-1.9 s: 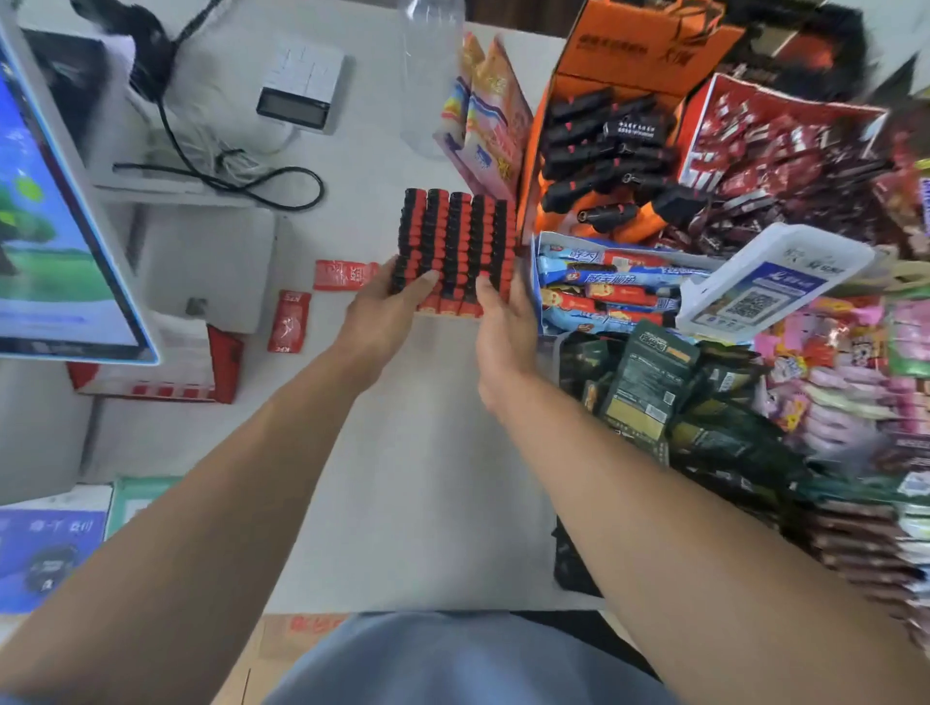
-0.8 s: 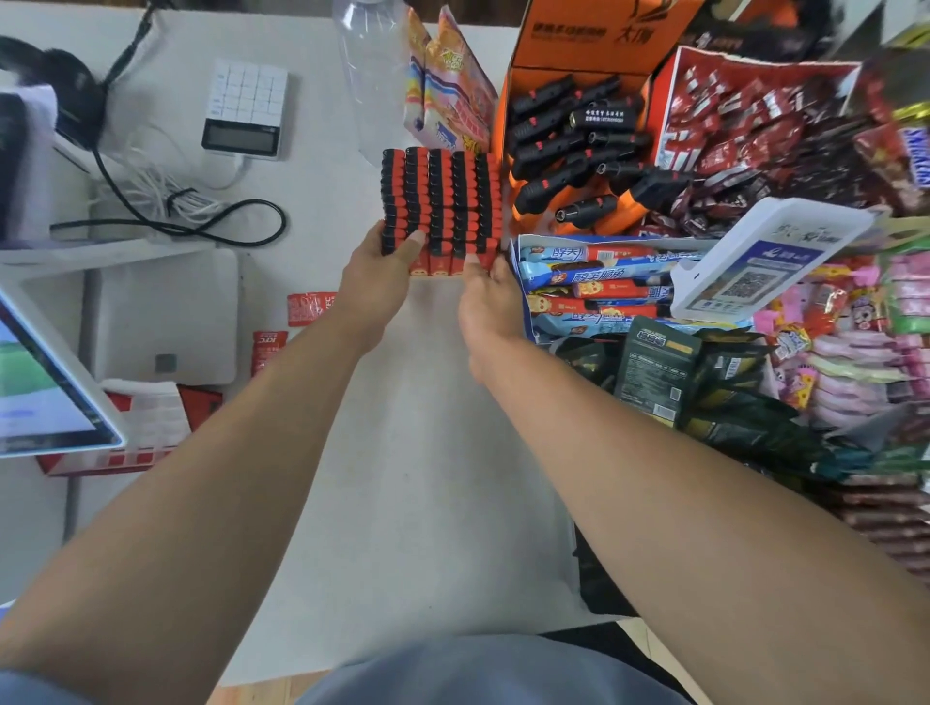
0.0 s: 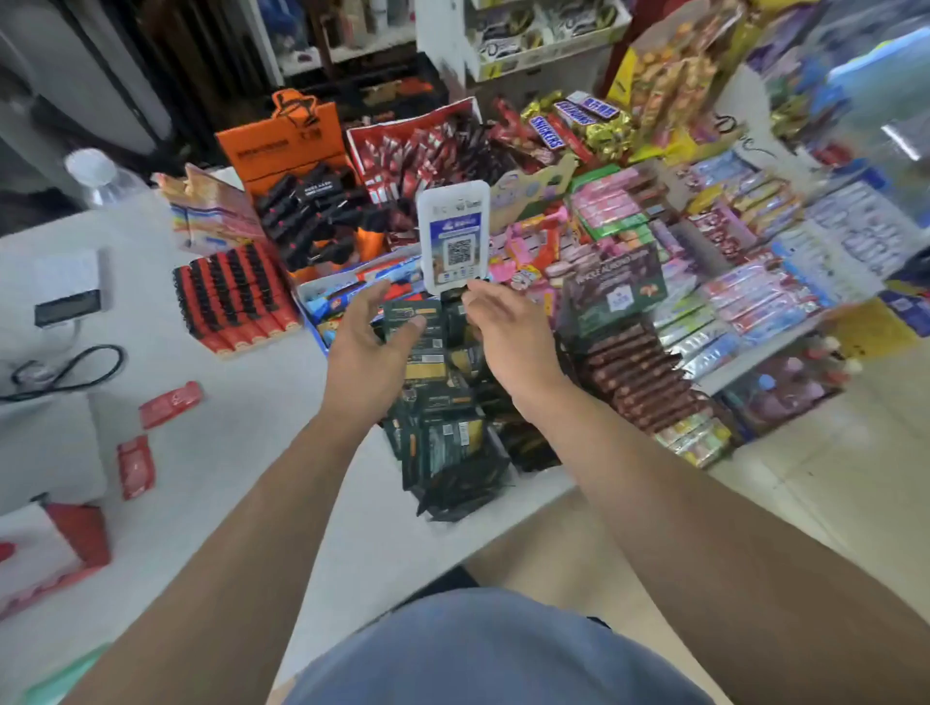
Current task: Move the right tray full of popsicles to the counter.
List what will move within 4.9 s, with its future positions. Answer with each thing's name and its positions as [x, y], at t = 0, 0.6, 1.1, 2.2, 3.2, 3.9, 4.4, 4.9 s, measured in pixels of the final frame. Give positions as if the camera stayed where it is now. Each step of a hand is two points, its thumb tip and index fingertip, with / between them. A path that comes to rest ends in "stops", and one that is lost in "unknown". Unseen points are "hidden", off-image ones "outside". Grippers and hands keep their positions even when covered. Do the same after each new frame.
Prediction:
left hand: [417, 315]/[389, 282] outside/[913, 507] outside outside outside outside outside/[929, 127] outside
right hand: [465, 298]/[460, 287] outside outside outside outside outside outside outside

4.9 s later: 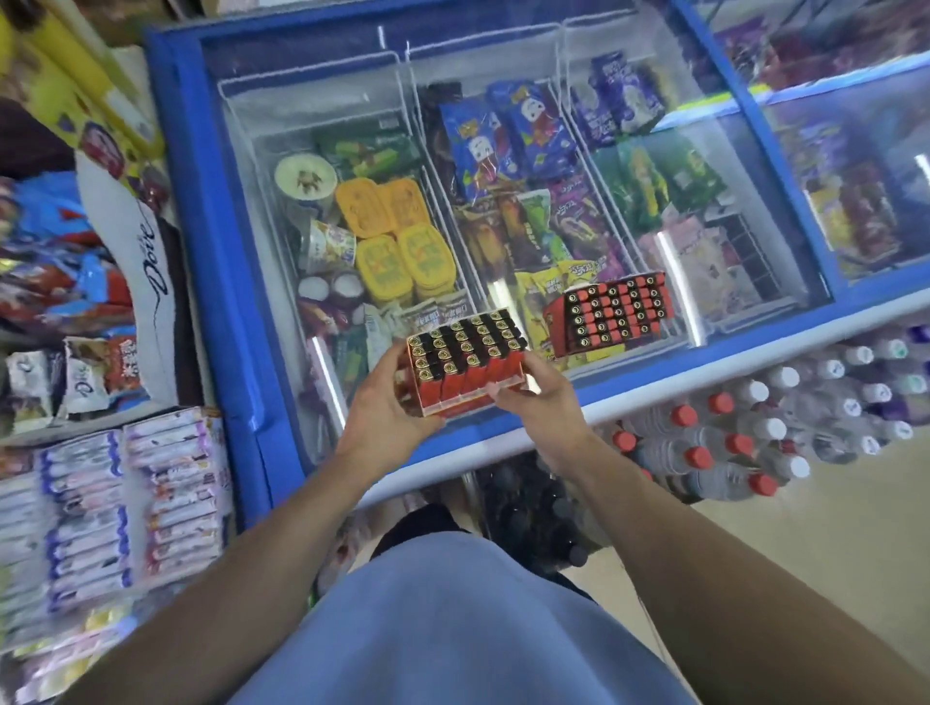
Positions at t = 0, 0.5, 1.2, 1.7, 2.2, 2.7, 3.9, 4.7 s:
box of red lighters with black and gold tops: [466, 362] [335, 600] outside outside outside outside outside outside
left hand: [453, 421]/[424, 348] [348, 681]/[253, 631] outside outside outside outside outside outside
right hand: [480, 381]/[497, 357] [385, 612]/[377, 533] outside outside outside outside outside outside

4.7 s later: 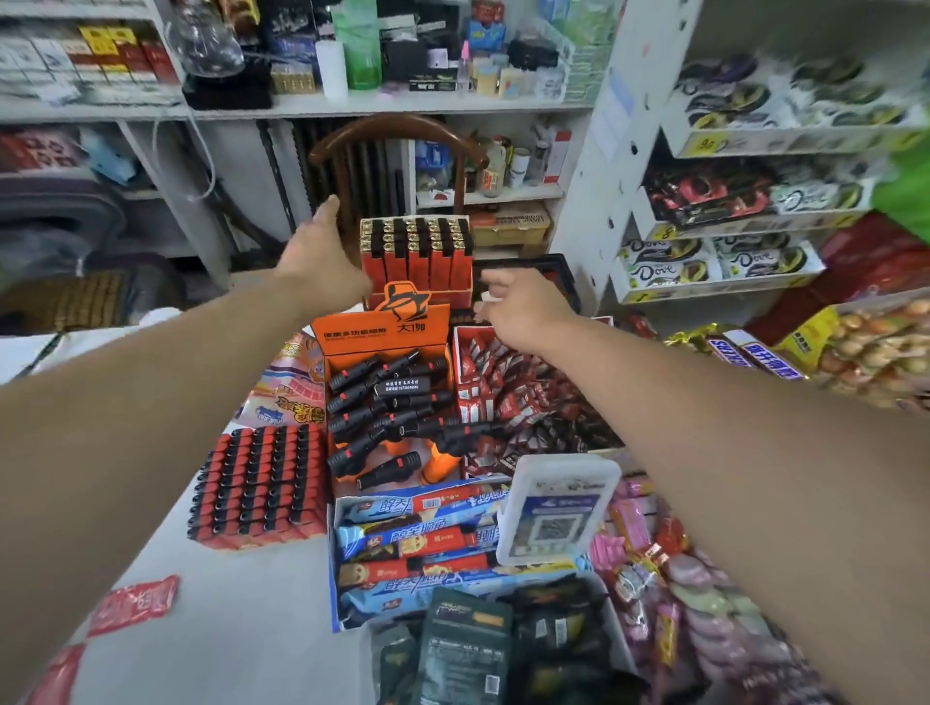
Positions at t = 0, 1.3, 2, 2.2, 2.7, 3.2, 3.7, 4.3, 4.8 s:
left hand: [370, 287]/[340, 212] outside outside outside outside outside outside outside outside

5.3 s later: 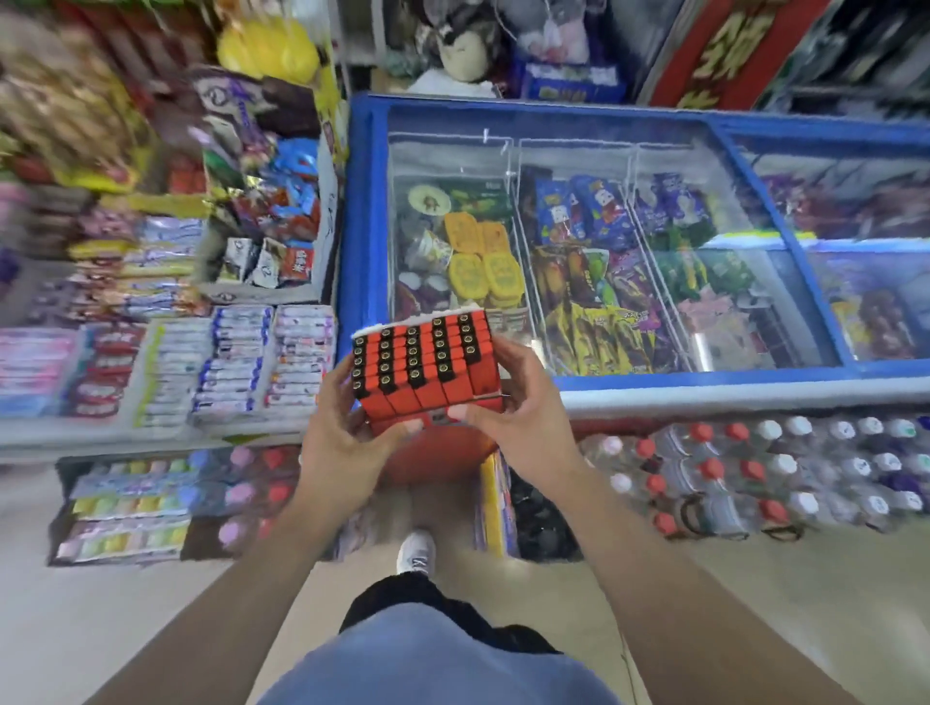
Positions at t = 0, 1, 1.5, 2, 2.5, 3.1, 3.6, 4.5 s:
box of red lighters with red and black tops: [427, 369] outside outside outside outside outside outside outside
left hand: [416, 429]/[369, 358] outside outside outside outside outside outside outside
right hand: [454, 412]/[489, 342] outside outside outside outside outside outside outside

